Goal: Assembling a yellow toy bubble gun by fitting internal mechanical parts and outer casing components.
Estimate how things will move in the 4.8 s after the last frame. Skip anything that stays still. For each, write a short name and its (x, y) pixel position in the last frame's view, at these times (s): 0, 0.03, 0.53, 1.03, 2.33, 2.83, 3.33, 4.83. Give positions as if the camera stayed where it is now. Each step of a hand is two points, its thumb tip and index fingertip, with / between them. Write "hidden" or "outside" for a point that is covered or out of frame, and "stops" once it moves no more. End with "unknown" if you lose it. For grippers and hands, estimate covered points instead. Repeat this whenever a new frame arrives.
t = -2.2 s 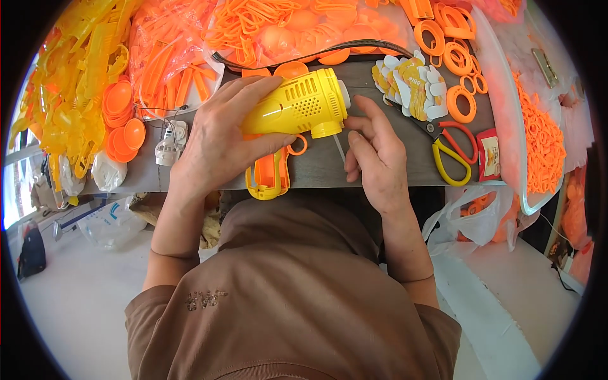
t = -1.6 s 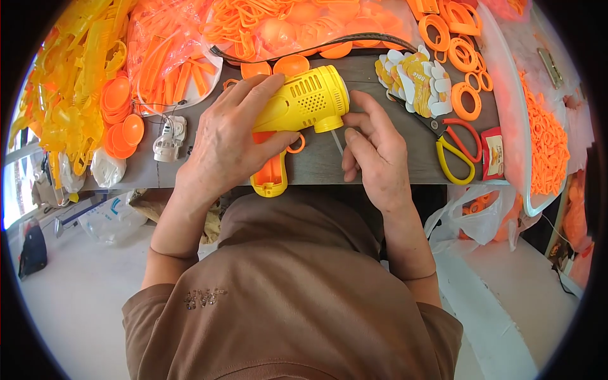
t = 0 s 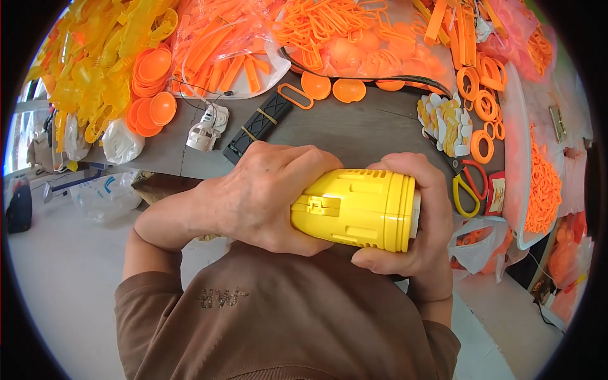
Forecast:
yellow toy bubble gun: (347, 207) (346, 210) (307, 154) (246, 149) (239, 166) (237, 163) (240, 167) (237, 101)
orange handle end cap: (349, 90) (349, 90) (349, 90) (349, 90) (349, 90) (349, 90) (349, 90) (343, 127)
left hand: (323, 225)/(337, 173) (323, 225)/(337, 174) (290, 218)/(296, 105) (241, 202)/(262, 106) (235, 248)/(262, 121) (225, 232)/(268, 126) (229, 229)/(281, 134) (235, 120)/(243, 66)
right hand: (343, 272)/(388, 154) (342, 266)/(387, 157) (303, 202)/(343, 119) (301, 176)/(296, 156) (314, 248)/(335, 173) (311, 289)/(320, 189) (309, 260)/(333, 187) (353, 143)/(347, 129)

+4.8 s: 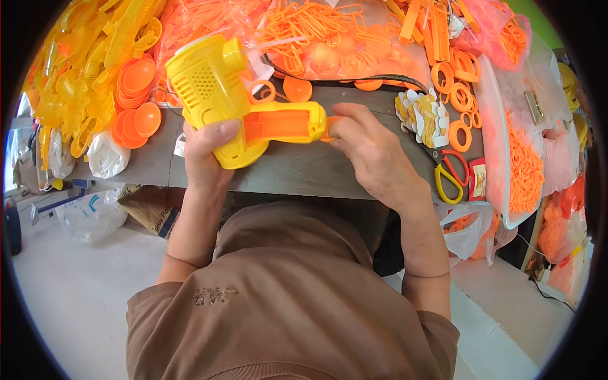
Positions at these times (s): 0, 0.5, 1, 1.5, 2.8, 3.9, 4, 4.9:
yellow toy bubble gun: (228, 106) (248, 121) (271, 156) (285, 166) (294, 174) (294, 226) (298, 229) (335, 198)
orange handle end cap: (330, 128) (346, 166) (352, 216) (355, 219) (372, 218) hidden hidden hidden
small orange ring: (466, 120) (466, 120) (466, 120) (466, 120) (412, 146) (342, 234) (343, 238) (378, 205)
large orange nozzle ring: (460, 136) (460, 136) (460, 136) (460, 136) (460, 136) (460, 136) (460, 136) (429, 123)
left hand: (228, 124)/(232, 72) (237, 150)/(260, 91) (254, 188)/(293, 136) (260, 165)/(291, 107) (284, 174)/(310, 125) (311, 264)/(320, 186) (308, 270)/(323, 193) (352, 226)/(363, 172)
right hand: (339, 143)/(333, 130) (333, 181)/(336, 137) (338, 238)/(340, 193) (345, 239)/(349, 195) (418, 153)/(420, 128) (334, 240)/(350, 228) (334, 245)/(351, 234) (428, 154)/(437, 142)

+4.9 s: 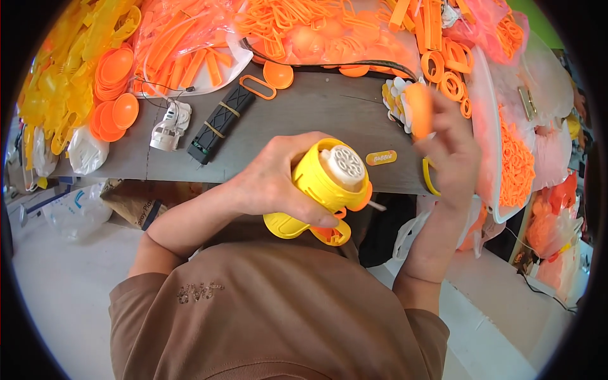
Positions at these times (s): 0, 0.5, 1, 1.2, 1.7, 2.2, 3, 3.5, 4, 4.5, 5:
yellow toy bubble gun: (315, 190) (310, 203) (292, 215) (297, 218) (306, 211) (297, 182) (307, 158) (292, 167) (302, 162) (302, 146) (309, 139)
small orange ring: (362, 198) (351, 217) (348, 216) (347, 215) (345, 214) (329, 213) (338, 185) (323, 193) (322, 188) (337, 173) (339, 168)
large orange nozzle ring: (418, 111) (340, 175) (305, 187) (306, 192) (331, 177) (370, 168) (375, 149) (351, 154) (351, 144) (368, 131) (371, 129)
orange trim strip: hidden hidden hidden hidden hidden hidden (222, 68) (286, 135) (294, 133) (300, 112) (310, 102)
left hand: (334, 220)/(346, 162) (327, 231)/(346, 180) (310, 232)/(317, 152) (305, 240)/(317, 167) (326, 230)/(329, 135) (278, 194)/(271, 145) (214, 77)/(221, 68) (274, 140)/(294, 118) (298, 185)/(292, 110) (176, 104)/(166, 81) (113, 96)/(104, 100)
right hand: (417, 144)/(426, 132) (349, 217)/(333, 154) (313, 226)/(305, 183) (308, 228)/(315, 194) (326, 228)/(333, 156) (379, 177)/(365, 133) (382, 150)/(363, 120) (350, 162)/(342, 122) (359, 147)/(344, 119) (376, 126)/(355, 106) (387, 125)/(360, 105)

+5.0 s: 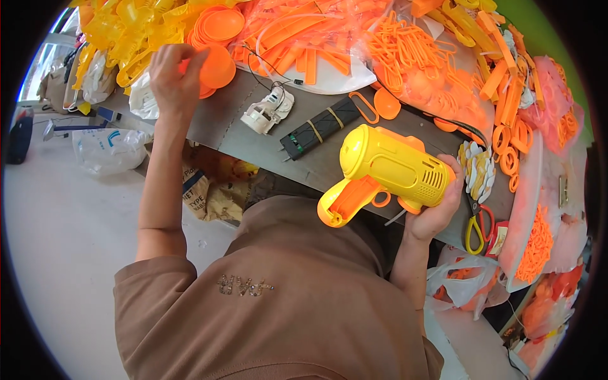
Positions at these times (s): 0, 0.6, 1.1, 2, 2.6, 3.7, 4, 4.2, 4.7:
yellow toy bubble gun: (389, 171) (394, 199) (389, 222) (360, 227) (338, 203) (380, 167) (382, 169) (391, 168) (391, 167)
small orange ring: (409, 206) (405, 245) (391, 258) (372, 247) (356, 239) hidden hidden (410, 202) (411, 202)
large orange nozzle ring: (447, 182) (458, 230) (441, 250) (417, 232) (396, 218) hidden hidden (442, 184) (443, 185)
orange trim strip: (401, 139) (415, 179) (399, 198) (366, 207) (338, 173) (398, 138) (402, 140) (397, 139) (396, 138)
round orange dome cap: (195, 72) (359, 166) (349, 198) (315, 207) (287, 183) hidden hidden hidden (357, 146)
orange oval frame: (364, 107) (364, 107) (364, 107) (364, 107) (379, 124) (388, 164) stops
left hand: (209, 54)/(197, 53) (349, 181)/(373, 137) (354, 220)/(372, 164) (358, 156)/(378, 180) (321, 208)/(324, 165) (374, 187)/(388, 134) (380, 166)/(390, 137) (372, 162)/(382, 131) (368, 202)/(386, 170)
right hand: (459, 182)/(441, 157) (461, 249)/(461, 200) (432, 267)/(441, 222) (414, 250)/(408, 231) (381, 145)/(387, 137) (402, 162)/(405, 161) (403, 163)/(405, 156) (451, 182)/(456, 165) (443, 214)/(449, 210)

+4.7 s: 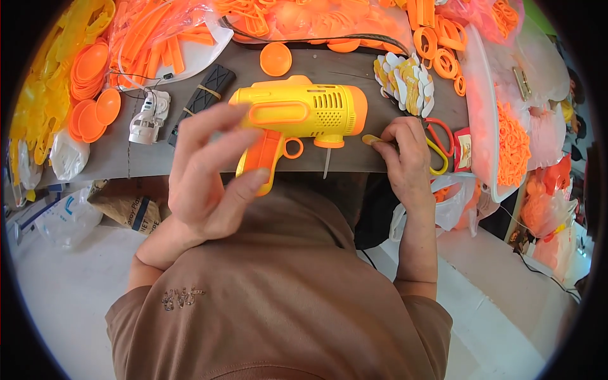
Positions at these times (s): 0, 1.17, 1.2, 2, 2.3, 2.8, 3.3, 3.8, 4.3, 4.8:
yellow toy bubble gun: (295, 116) (295, 116) (295, 116) (285, 118) (282, 118) (282, 120) (304, 122) (331, 111) (327, 109) (305, 95)
orange handle end cap: hidden hidden hidden hidden hidden hidden hidden (361, 179) (350, 171) (339, 164)
small orange ring: (329, 144) (329, 144) (329, 144) hidden hidden hidden (340, 153) hidden hidden hidden
large orange nozzle ring: (358, 110) (358, 110) (358, 110) hidden hidden hidden (376, 115) hidden hidden hidden
orange trim strip: (283, 82) (283, 82) (283, 82) (281, 81) (276, 82) (281, 84) (296, 85) (323, 77) (313, 80) (300, 59)
round orange dome cap: (233, 103) (233, 103) (233, 103) hidden hidden hidden hidden (373, 103) hidden hidden
orange oval frame: (279, 112) (279, 112) (279, 112) (281, 115) (278, 115) (281, 116) (292, 117) hidden hidden hidden
yellow Bubble sticker: (373, 141) (299, 175) (299, 175) (285, 114) (280, 115) (282, 117) (292, 117) hidden hidden hidden
yellow Bubble sticker: hidden (275, 201) (275, 201) hidden hidden hidden hidden (215, 162) hidden hidden
left hand: (260, 166)/(252, 123) (276, 163)/(274, 183) (277, 165)/(275, 184) (252, 178)/(233, 169) (253, 179)/(233, 169) (252, 178)/(234, 169) (271, 171)/(259, 167) (197, 160)/(201, 156) (303, 176)/(298, 160) (272, 154)/(266, 136)
right hand: (383, 141)/(388, 135) (306, 195)/(321, 180) (305, 194)/(319, 181) (316, 120)/(308, 81) (303, 122)/(294, 79) (307, 141)/(302, 109) (352, 125)/(377, 85) (246, 131)/(233, 108) (281, 15)/(305, 22) (353, 96)/(346, 71)

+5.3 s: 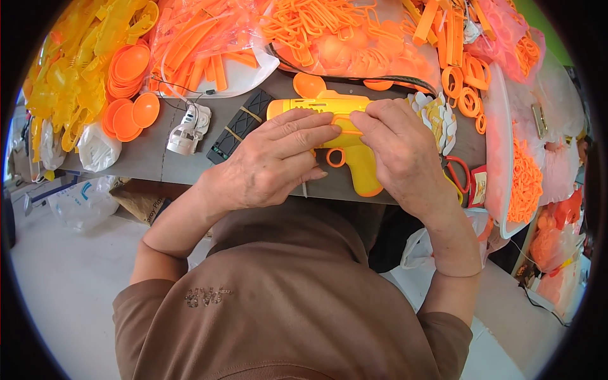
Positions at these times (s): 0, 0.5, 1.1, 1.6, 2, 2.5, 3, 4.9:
yellow toy bubble gun: (340, 128) (347, 128) (347, 131) (344, 129) (341, 129) (343, 129) (343, 128) (190, 192)
large orange nozzle ring: (273, 112) hidden hidden hidden hidden hidden hidden (193, 205)
yellow Bubble sticker: hidden (328, 155) (416, 128) (370, 127) (356, 126) (356, 127) (355, 125) hidden
left hand: (316, 176)/(307, 160) (314, 121)/(318, 141) (315, 142)/(329, 113) (311, 150)/(335, 125) (311, 151)/(336, 126) (307, 152)/(343, 127) (304, 152)/(341, 129) (184, 188)/(185, 187)
right hand: (369, 139)/(357, 118) (344, 171)/(365, 132) (421, 144)/(439, 130) (387, 136)/(399, 114) (367, 135)/(382, 111) (366, 137)/(380, 111) (375, 122)/(373, 109) outside

